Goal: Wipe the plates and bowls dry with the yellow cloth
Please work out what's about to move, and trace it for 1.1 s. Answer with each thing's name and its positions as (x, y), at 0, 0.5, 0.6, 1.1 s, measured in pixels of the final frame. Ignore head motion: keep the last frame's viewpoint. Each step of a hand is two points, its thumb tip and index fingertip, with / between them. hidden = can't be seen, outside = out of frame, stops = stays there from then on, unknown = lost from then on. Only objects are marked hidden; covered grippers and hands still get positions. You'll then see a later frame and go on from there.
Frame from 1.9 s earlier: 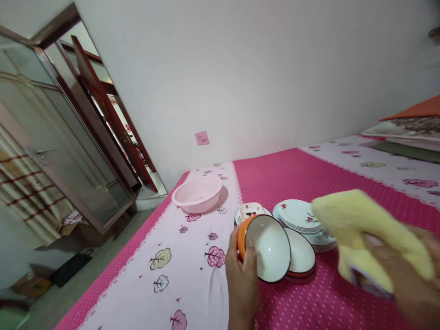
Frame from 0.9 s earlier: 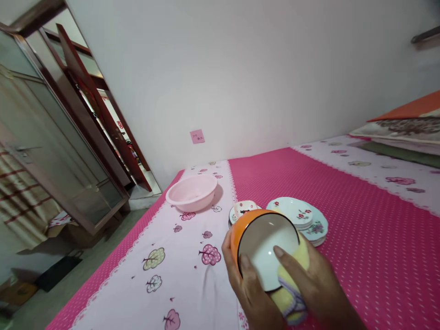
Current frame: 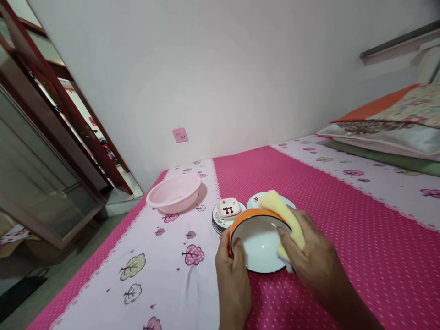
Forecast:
yellow cloth: (287, 225) (294, 235) (295, 236) (289, 237)

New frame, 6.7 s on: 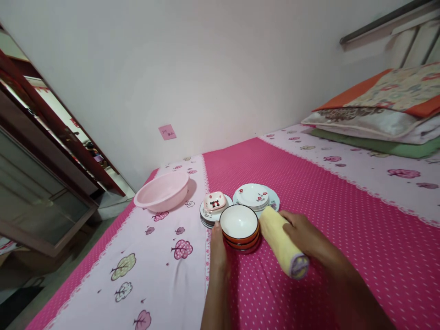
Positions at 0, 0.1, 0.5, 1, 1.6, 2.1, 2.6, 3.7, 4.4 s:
yellow cloth: (282, 241) (286, 237) (272, 228) (242, 237) (230, 226) (177, 256) (181, 250) (215, 256) (288, 182)
right hand: (286, 226)/(273, 222) (292, 220)/(279, 213) (276, 218)/(265, 202) (249, 226)/(245, 216) (240, 236)/(236, 217) (192, 295)/(196, 271) (183, 277)/(188, 243) (225, 247)/(215, 229) (289, 190)/(293, 182)

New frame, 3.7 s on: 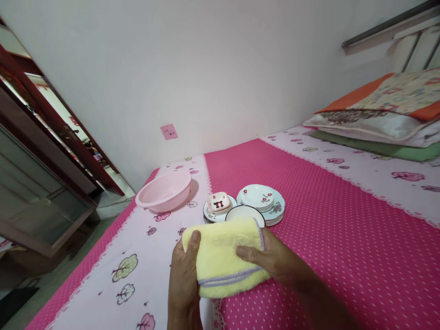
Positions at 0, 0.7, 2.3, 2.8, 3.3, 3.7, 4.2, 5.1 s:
yellow cloth: (225, 257) (297, 182) (259, 195) stops
left hand: (202, 228)/(207, 230) (200, 226)/(206, 228) (213, 240)/(216, 244) (188, 281)/(191, 286) outside outside/(120, 284) (193, 308)/(184, 255) (207, 302)/(201, 263)
right hand: (238, 248)/(224, 229) (298, 190)/(301, 183) (301, 272)/(291, 263) (315, 299)/(302, 281) outside (357, 296)/(367, 241) (311, 276)/(285, 234) (294, 283)/(278, 261)

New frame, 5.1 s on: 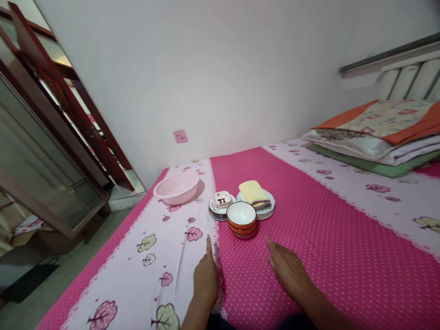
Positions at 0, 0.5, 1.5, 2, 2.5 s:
orange bowl with white inside: (241, 214) (241, 214) (241, 214) (242, 215) (233, 220)
left hand: (211, 265)/(207, 240) (221, 278)/(219, 259) (222, 242)/(219, 236) (235, 214)/(235, 218) (226, 217)/(228, 220)
right hand: (274, 257)/(265, 243) (223, 310)/(227, 313) (259, 232)/(257, 234) (259, 227)/(256, 222) (254, 228)/(249, 222)

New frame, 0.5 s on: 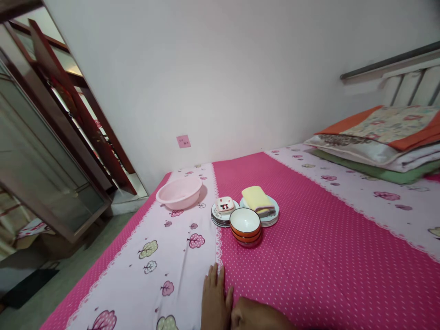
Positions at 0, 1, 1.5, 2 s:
orange bowl with white inside: (245, 222) (245, 222) (245, 222) (237, 227)
left hand: (224, 288)/(222, 267) (225, 249)/(222, 243) (238, 220)/(238, 224) (230, 223)/(231, 226)
right hand: (226, 323)/(231, 327) (264, 239)/(261, 241) (264, 234)/(260, 229) (258, 236)/(253, 229)

